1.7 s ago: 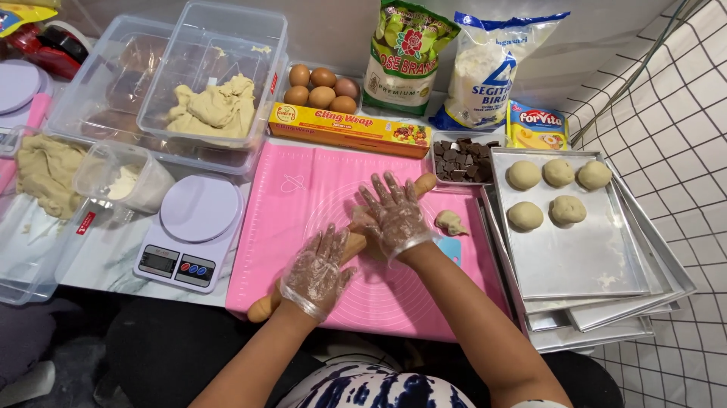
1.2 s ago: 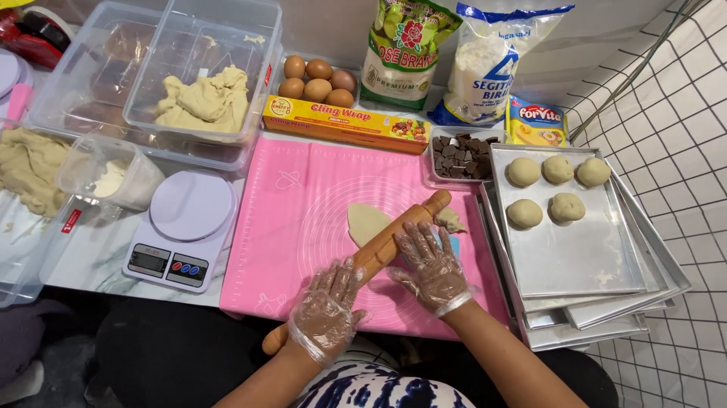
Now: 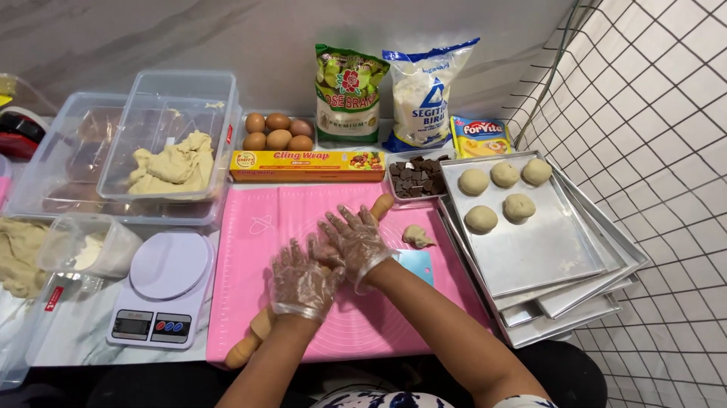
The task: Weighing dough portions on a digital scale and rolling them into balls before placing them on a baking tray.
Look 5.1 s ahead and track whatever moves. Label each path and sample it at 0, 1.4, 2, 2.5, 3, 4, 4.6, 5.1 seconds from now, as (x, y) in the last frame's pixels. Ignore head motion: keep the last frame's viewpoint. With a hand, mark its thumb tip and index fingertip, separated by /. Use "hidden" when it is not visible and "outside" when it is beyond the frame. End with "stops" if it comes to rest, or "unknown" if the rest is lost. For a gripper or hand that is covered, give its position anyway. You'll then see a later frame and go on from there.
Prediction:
wooden rolling pin: (312, 278) (232, 292) (215, 310) stops
left hand: (343, 282)/(311, 248) (249, 314)/(209, 280) (315, 279)/(300, 258) (325, 283)/(310, 268) (320, 282)/(308, 267) (267, 279)/(288, 257) stops
right hand: (318, 264)/(317, 227) (460, 259)/(426, 247) (408, 266)/(404, 254) (421, 175)/(423, 168) (416, 176)/(409, 167) (403, 209)/(405, 194) (414, 187)/(421, 193) (408, 183)/(415, 188)

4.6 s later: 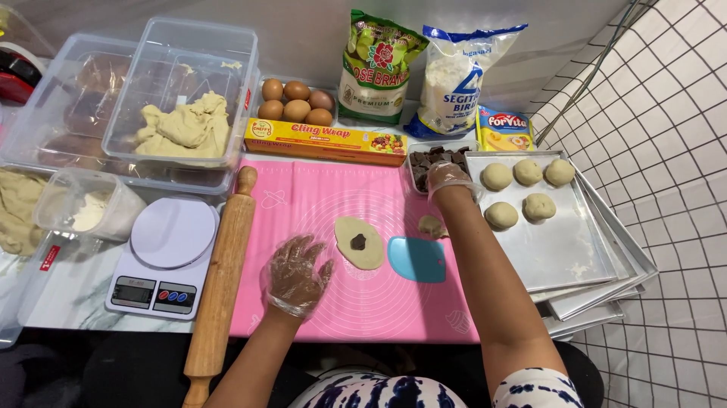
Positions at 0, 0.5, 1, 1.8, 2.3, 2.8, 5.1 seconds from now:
left hand: (277, 253)/(299, 232) (276, 253)/(300, 233) (284, 255)/(308, 234) (277, 253)/(303, 234) (274, 254)/(300, 235) (283, 253)/(307, 237) (313, 257)/(320, 241)
right hand: (433, 174)/(438, 181) (429, 170)/(434, 175) (427, 191)/(414, 181) (411, 174)/(414, 167) (348, 240)/(352, 230) (390, 289)/(373, 256) (362, 244)/(363, 240)

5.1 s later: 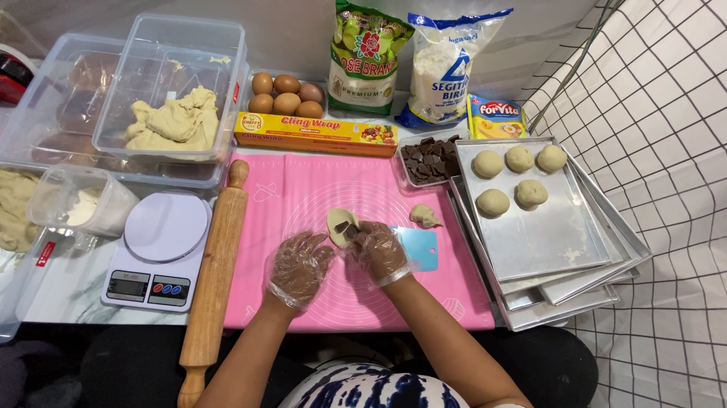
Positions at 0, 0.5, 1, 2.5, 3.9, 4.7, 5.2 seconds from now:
left hand: (306, 247)/(313, 232) (319, 257)/(320, 234) (334, 266)/(343, 248) (337, 275)/(343, 254) (334, 272)/(340, 250) (334, 270)/(335, 255) (334, 268)/(332, 258)
right hand: (357, 235)/(358, 231) (347, 250)/(355, 246) (348, 238)/(350, 240) (329, 239)/(334, 224) (346, 265)/(362, 226) (351, 253)/(361, 222) (352, 252)/(361, 223)

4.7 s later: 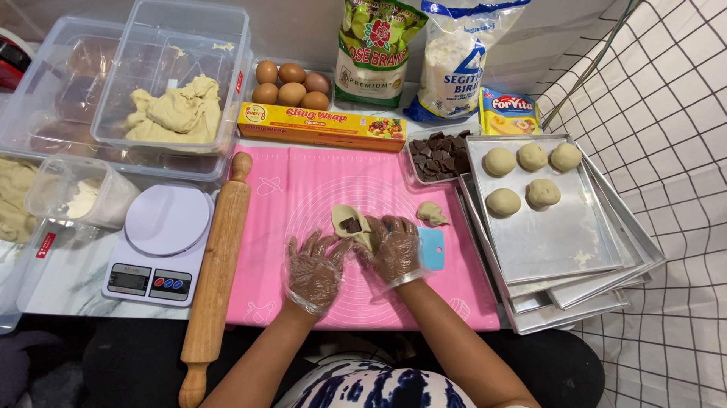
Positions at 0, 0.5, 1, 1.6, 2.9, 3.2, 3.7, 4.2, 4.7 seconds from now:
left hand: (338, 266)/(339, 251) (338, 265)/(336, 254) (337, 264)/(334, 257) (334, 262)/(330, 258) (342, 252)/(334, 233) (343, 253)/(333, 226) (339, 260)/(330, 235) (341, 256)/(331, 232) (333, 265)/(330, 235)
right hand: (355, 250)/(366, 218) (356, 249)/(366, 220) (358, 250)/(366, 219) (355, 248)/(363, 220) (352, 246)/(361, 222) (349, 246)/(354, 232) (344, 249)/(339, 246) (342, 243)/(343, 231) (357, 244)/(355, 241)

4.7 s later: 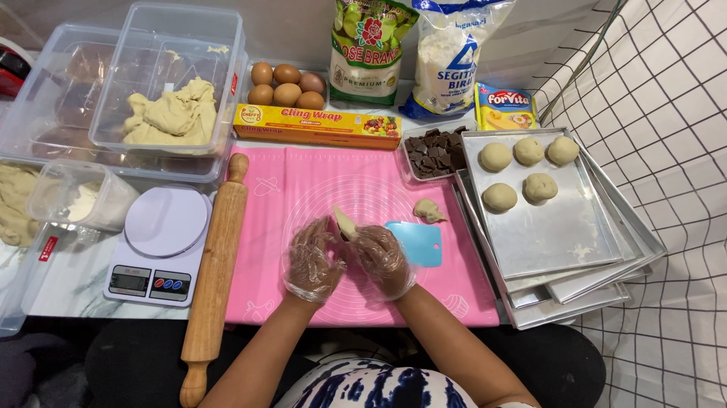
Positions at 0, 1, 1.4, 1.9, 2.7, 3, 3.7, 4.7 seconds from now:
portion of pale dough: (345, 226) (355, 219) (356, 220) stops
left hand: (333, 263)/(329, 233) (338, 255)/(331, 243) (339, 254)/(332, 231) (341, 256)/(335, 235) (342, 249)/(331, 226) (340, 249)/(327, 221) (341, 249)/(327, 221) (320, 247)/(324, 235)
right hand: (355, 241)/(353, 238) (361, 234)/(369, 211) (361, 230)/(369, 212) (350, 241)/(369, 209) (346, 245)/(366, 209) (344, 245)/(364, 210) (379, 245)/(391, 270) (366, 240)/(372, 259)

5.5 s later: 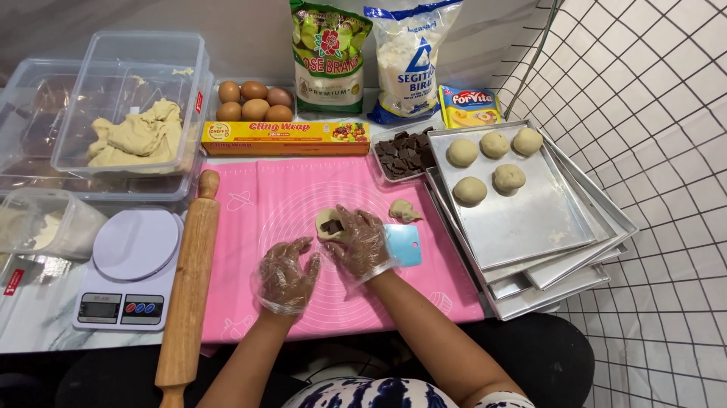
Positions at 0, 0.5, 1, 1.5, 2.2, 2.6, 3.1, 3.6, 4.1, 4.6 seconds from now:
portion of pale dough: (333, 226) (332, 223) (317, 230) (339, 249) (333, 242) (328, 244) (331, 247) (329, 245) (337, 242) (337, 233)
dark chocolate piece: (335, 227) (339, 228) (321, 235) hidden hidden hidden hidden hidden hidden hidden
left hand: (316, 257)/(308, 243) (323, 258)/(303, 238) (325, 247)/(331, 254) (340, 257)/(343, 242) (335, 261)/(337, 253) (329, 263)/(329, 251) (340, 257)/(335, 239) (344, 261)/(330, 242) (344, 259)/(327, 228) (329, 260)/(311, 232)
right hand: (326, 248)/(334, 215) (328, 238)/(345, 212) (348, 228)/(330, 213) (338, 223)/(333, 238) (326, 257)/(318, 242) (326, 270)/(307, 241) (352, 248)/(345, 208) (327, 260)/(326, 241) (338, 238)/(344, 224) (351, 233)/(347, 223)

